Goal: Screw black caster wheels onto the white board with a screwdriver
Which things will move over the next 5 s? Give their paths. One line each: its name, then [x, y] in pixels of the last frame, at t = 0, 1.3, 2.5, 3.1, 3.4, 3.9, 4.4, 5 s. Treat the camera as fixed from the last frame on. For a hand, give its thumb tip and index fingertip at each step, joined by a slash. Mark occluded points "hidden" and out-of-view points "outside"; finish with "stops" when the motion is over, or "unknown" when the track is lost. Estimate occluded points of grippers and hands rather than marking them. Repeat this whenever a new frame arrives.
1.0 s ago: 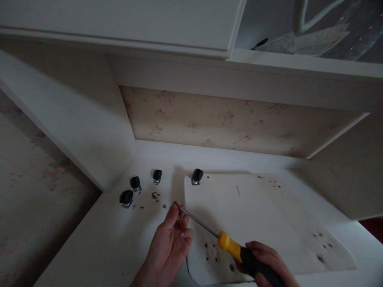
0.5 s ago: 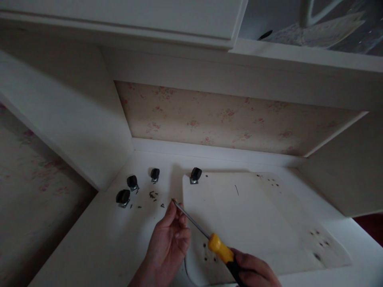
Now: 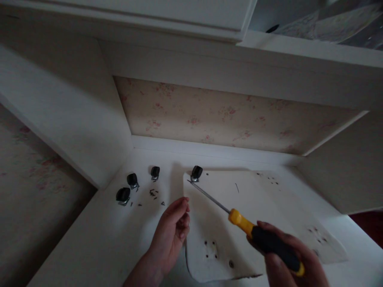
yellow and black screwdriver: hidden [207, 165] [194, 162] [195, 160] [197, 162] [202, 160] stops
left hand: [186, 202]/[186, 202] [187, 207]/[184, 206] [200, 166]/[196, 162] [200, 169]/[198, 158] [200, 168]/[199, 159] [202, 169]/[200, 161] [201, 167]/[201, 160] [203, 170]/[200, 163]

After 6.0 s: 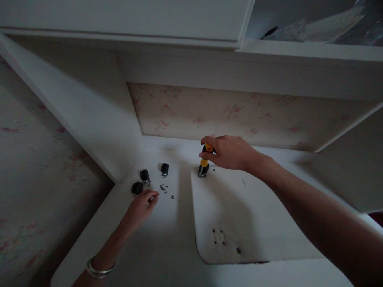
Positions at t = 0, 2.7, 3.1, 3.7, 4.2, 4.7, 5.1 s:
yellow and black screwdriver: [205, 159] hidden hidden [239, 178] [241, 186] [245, 169] [203, 154]
small dark screw: hidden [170, 184] [173, 180] [209, 161] [210, 165] hidden hidden
left hand: [157, 196]/[159, 195] [171, 196]/[173, 188] [176, 192]/[177, 187] [196, 215]/[197, 221] [194, 216]/[195, 222] [200, 222]/[201, 230] [201, 224]/[202, 231]

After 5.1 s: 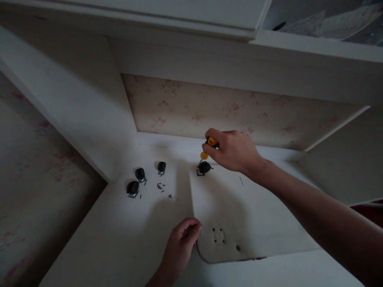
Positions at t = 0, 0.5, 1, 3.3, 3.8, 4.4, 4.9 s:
left hand: [202, 225]/[203, 230] [201, 225]/[202, 232] [200, 218]/[201, 224] [207, 157]/[208, 147] [208, 159]/[205, 151] stops
right hand: [207, 144]/[210, 141] [201, 146]/[205, 144] [195, 139]/[203, 139] [202, 148]/[205, 139] [200, 143]/[210, 139] [201, 147]/[208, 139] [198, 147]/[209, 141]

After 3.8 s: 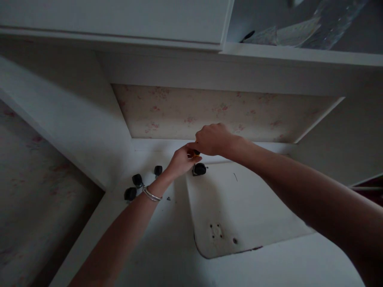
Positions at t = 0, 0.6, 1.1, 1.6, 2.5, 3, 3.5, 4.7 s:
yellow and black screwdriver: [195, 154] [195, 153] [194, 152] [194, 156] [234, 187] [246, 190] [256, 193] [209, 169]
left hand: [200, 159]/[197, 152] [199, 160]/[199, 150] [198, 160]/[198, 153] [171, 169]/[170, 164] [150, 219]/[153, 218] [155, 209]/[157, 208] [166, 204]/[168, 202] [163, 205]/[169, 202]
right hand: [189, 145]/[200, 140] [191, 148]/[198, 141] [187, 148]/[199, 142] [187, 153]/[198, 143] [253, 190]/[248, 179] unknown

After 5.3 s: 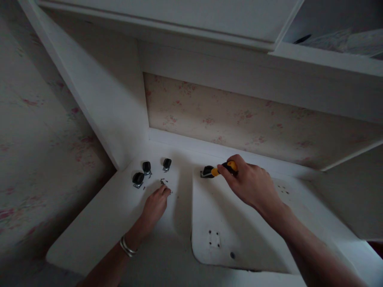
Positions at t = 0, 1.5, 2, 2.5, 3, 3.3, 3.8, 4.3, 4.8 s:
yellow and black screwdriver: [219, 171] [212, 161] [219, 163] [224, 163] [223, 165] [226, 168] [225, 171] [222, 162] [222, 164]
small dark screw: hidden [169, 192] [171, 192] [171, 193] [170, 195] [175, 195] [201, 210] stops
left hand: [163, 196]/[171, 194] [166, 194]/[170, 193] [169, 194]/[171, 195] [169, 196]/[171, 196] [169, 197]/[171, 197] [173, 196]/[174, 197] [200, 211]/[201, 212] stops
right hand: [220, 166]/[229, 167] [214, 153]/[214, 150] [229, 157]/[223, 151] [232, 158]/[227, 152] [232, 159]/[229, 154] [233, 163]/[236, 166] [230, 161]/[238, 167] [221, 155]/[230, 153] [226, 160]/[225, 158]

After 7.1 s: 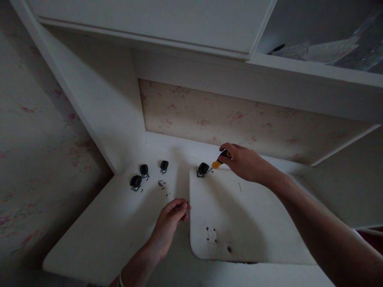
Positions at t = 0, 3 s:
yellow and black screwdriver: [218, 163] [251, 206]
small dark screw: [188, 203] [218, 170]
left hand: [187, 204]/[189, 205] [201, 202]/[200, 201]
right hand: [221, 157]/[220, 154] [263, 230]/[262, 218]

